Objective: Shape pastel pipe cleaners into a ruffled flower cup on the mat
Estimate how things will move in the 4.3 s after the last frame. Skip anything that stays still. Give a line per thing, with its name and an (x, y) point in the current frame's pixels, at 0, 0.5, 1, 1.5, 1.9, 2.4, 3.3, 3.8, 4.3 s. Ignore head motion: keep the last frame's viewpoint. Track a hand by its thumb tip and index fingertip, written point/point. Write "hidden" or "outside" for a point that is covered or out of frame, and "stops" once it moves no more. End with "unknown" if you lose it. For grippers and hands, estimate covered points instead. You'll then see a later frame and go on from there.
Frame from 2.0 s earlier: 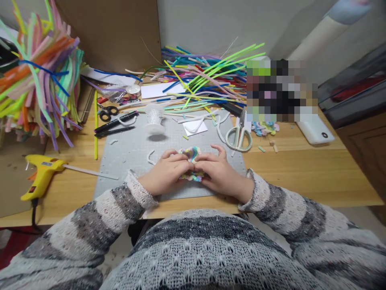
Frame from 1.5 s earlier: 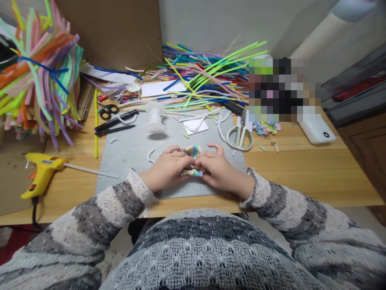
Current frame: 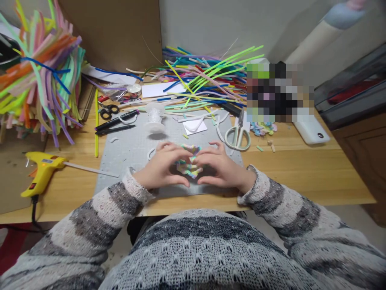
pastel pipe cleaner flower cup: (190, 164) (190, 162) (194, 149) (193, 139) (188, 157) (188, 157) (189, 156) (185, 165) (186, 163)
left hand: (191, 178)/(190, 157) (182, 157)/(181, 154) (192, 149)/(190, 154) (171, 134)/(180, 137) (160, 144)/(167, 144) (172, 152)/(169, 137) (181, 161)/(175, 140) (161, 150)/(164, 145) (157, 149)/(162, 146)
right hand: (199, 176)/(197, 166) (199, 155)/(199, 147) (221, 141)/(193, 128) (202, 131)/(200, 133) (204, 145)/(208, 139) (210, 143)/(206, 133) (192, 160)/(194, 131) (189, 162)/(182, 149) (191, 162)/(186, 154)

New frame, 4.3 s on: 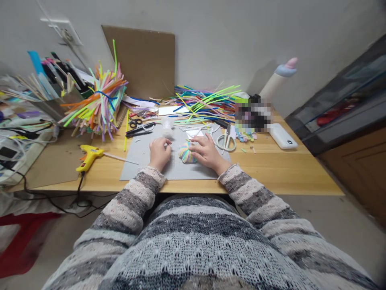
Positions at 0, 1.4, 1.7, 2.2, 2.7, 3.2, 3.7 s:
pastel pipe cleaner flower cup: (188, 153) (180, 142) (182, 129) (177, 125) (192, 134) (188, 148) (188, 149)
yellow pipe cleaner: (127, 130) (127, 130) (127, 130) (127, 130) (127, 130) (127, 130) (128, 114)
left hand: (168, 147)/(171, 145) (165, 133)/(188, 126) (163, 125)/(183, 116) (163, 120)/(183, 116) (180, 121)/(193, 127) (185, 145)/(183, 145) (136, 117)/(138, 121)
right hand: (191, 154)/(188, 150) (216, 131)/(215, 116) (209, 132)/(205, 125) (207, 133)/(202, 126) (197, 140)/(198, 125) (194, 146)/(193, 146) (217, 132)/(214, 141)

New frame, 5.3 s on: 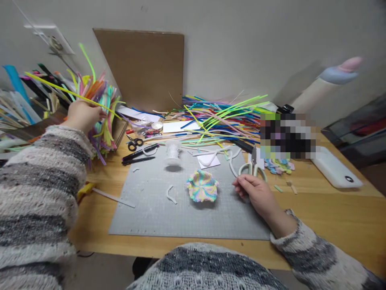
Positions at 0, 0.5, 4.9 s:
yellow pipe cleaner: (68, 90) (134, 129) (121, 139)
left hand: (102, 111)/(105, 113) (128, 128)/(128, 129) unknown
right hand: (236, 177)/(233, 185) (179, 173)/(171, 170) unknown

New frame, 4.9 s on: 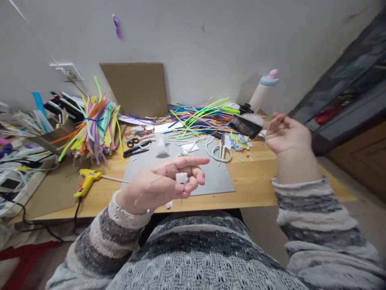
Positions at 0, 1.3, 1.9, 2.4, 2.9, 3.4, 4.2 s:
wire string lights with white battery box: (182, 178) (239, 176) (291, 134) (259, 128) (239, 124) (195, 172) (191, 202)
left hand: (187, 190)/(207, 162) (184, 180)/(189, 184) (107, 95)/(108, 98) (126, 90)/(128, 92) unknown

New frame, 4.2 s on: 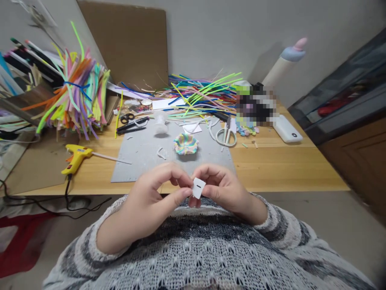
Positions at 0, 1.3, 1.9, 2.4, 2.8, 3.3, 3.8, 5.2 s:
wire string lights with white battery box: (198, 188) (195, 203) (193, 192) (193, 191) (193, 193) (195, 194) (201, 178) (192, 173)
left hand: (190, 189)/(192, 188) (193, 212)/(191, 205) (187, 195)/(190, 191) (186, 193)/(190, 195) (186, 194)/(188, 199) (186, 191)/(185, 197) (134, 140)/(134, 143) (192, 179)/(193, 172)
right hand: (203, 193)/(193, 183) (201, 202)/(189, 198) (194, 202)/(189, 185) (191, 201)/(186, 186) (189, 204)/(186, 190) (192, 202)/(188, 188) (203, 184)/(198, 173) (195, 165)/(194, 164)

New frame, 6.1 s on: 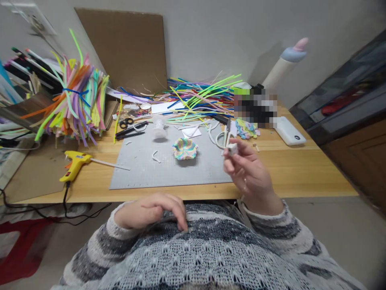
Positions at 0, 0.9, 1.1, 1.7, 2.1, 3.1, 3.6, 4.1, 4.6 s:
pastel pipe cleaner flower cup: (185, 150) (185, 150) (185, 150) (185, 150) (183, 146) (178, 136) stops
wire string lights with white battery box: (232, 149) (288, 137) (264, 139) (218, 185) (210, 177) (190, 162) (186, 153) (185, 155) (185, 157)
left hand: (164, 214)/(188, 226) (149, 244)/(167, 244) (167, 191)/(172, 194) (195, 191)/(195, 190) (193, 189)/(195, 188) (186, 157)/(179, 159) (182, 156)/(182, 153) (184, 159)/(183, 159) (185, 158)/(184, 156)
right hand: (234, 155)/(231, 141) (283, 144)/(295, 136) (262, 144)/(268, 139) (194, 156)/(188, 134) (183, 157)/(181, 126) (184, 157)/(185, 159) (189, 153)/(187, 154) (187, 156)/(186, 156) (185, 158)/(189, 158)

